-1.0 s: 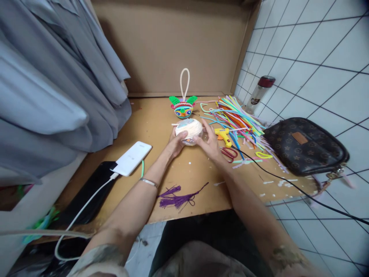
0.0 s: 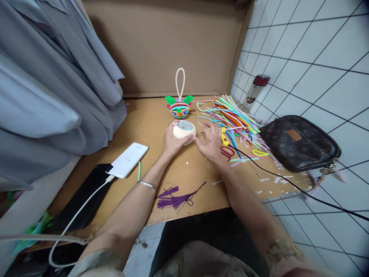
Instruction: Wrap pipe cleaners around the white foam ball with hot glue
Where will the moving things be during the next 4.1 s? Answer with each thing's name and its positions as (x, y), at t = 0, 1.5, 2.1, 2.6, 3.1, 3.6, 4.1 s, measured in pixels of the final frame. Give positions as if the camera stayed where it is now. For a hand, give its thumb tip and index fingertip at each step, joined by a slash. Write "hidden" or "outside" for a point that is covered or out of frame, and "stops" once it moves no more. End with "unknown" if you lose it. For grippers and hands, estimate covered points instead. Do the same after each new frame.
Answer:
foam ball wrapped in cream pipe cleaners: (184, 130) (190, 135) (191, 136) stops
yellow hot glue gun: (224, 137) (201, 125) (202, 125) stops
left hand: (191, 136)/(180, 123) (196, 145)/(189, 125) (197, 146)/(191, 126) stops
right hand: (198, 135)/(198, 124) (209, 131)/(214, 126) (211, 131)/(215, 128) stops

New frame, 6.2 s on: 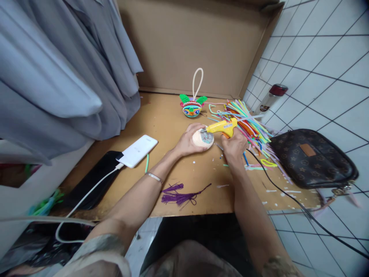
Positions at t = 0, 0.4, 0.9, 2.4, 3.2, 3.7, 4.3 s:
yellow hot glue gun: (223, 127) (223, 127) (231, 126) (233, 142) stops
right hand: (224, 135)/(227, 133) (224, 135)/(227, 133) (224, 131)/(231, 132) (206, 135)/(211, 130) (206, 135)/(211, 130) (206, 134)/(211, 130) (215, 128)/(213, 130)

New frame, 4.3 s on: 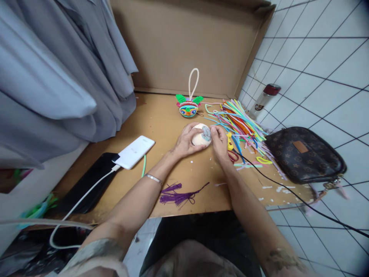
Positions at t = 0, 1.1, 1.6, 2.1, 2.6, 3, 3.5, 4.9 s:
yellow hot glue gun: (229, 141) (221, 134) (225, 130) (221, 122) stops
left hand: (205, 147)/(203, 132) (199, 142)/(192, 125) (200, 143)/(195, 125) (200, 144)/(195, 125) stops
right hand: (211, 127)/(209, 129) (222, 134)/(229, 135) (225, 135)/(233, 133) (219, 130)/(226, 126) (217, 132)/(223, 127) (217, 132)/(222, 127) (218, 131)/(222, 127) (219, 132)/(225, 130)

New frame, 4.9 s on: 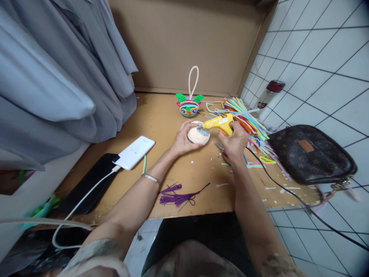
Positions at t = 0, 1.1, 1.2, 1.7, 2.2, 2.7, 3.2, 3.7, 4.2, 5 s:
yellow hot glue gun: (220, 122) (220, 123) (219, 124) (219, 124) (219, 124) (219, 125) (221, 128) (217, 134) (220, 135) (220, 135)
bunch of colorful pipe cleaners: (245, 119) (245, 119) (245, 119) (245, 119) (245, 119) (245, 119) (245, 119) (245, 119) (242, 115) (250, 104)
right hand: (220, 131)/(226, 129) (219, 132)/(225, 129) (219, 132)/(225, 130) (219, 132)/(225, 131) (219, 132)/(225, 131) (219, 132)/(225, 131) (219, 134)/(225, 133) (223, 137)/(221, 135) (264, 110)/(260, 113) (261, 123)/(258, 121)

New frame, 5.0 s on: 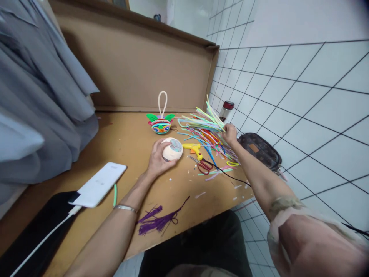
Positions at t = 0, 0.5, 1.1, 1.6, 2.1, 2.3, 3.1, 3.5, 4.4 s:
long cream pipe cleaner: hidden hidden hidden hidden (265, 110) (252, 109) (193, 191) (194, 192) (190, 188)
bunch of colorful pipe cleaners: (212, 121) (205, 128) (202, 128) (206, 136) stops
right hand: (223, 133)/(221, 132) (220, 140)/(219, 139) (221, 134)/(219, 134) unknown

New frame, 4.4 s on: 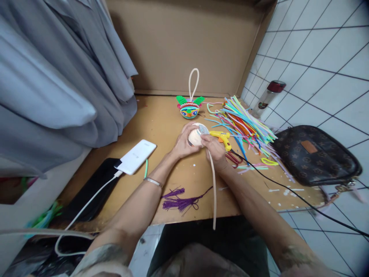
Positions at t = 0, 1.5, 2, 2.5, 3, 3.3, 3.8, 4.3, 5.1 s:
long cream pipe cleaner: (214, 178) (215, 179) (217, 179) (218, 180) (219, 180) (219, 181) (220, 181) (226, 183) (234, 181)
left hand: (199, 146)/(198, 129) (200, 146)/(200, 129) (201, 147)/(200, 129) (201, 147)/(200, 130) (201, 147)/(200, 130) (205, 152)/(201, 130) (202, 147)/(200, 130) stops

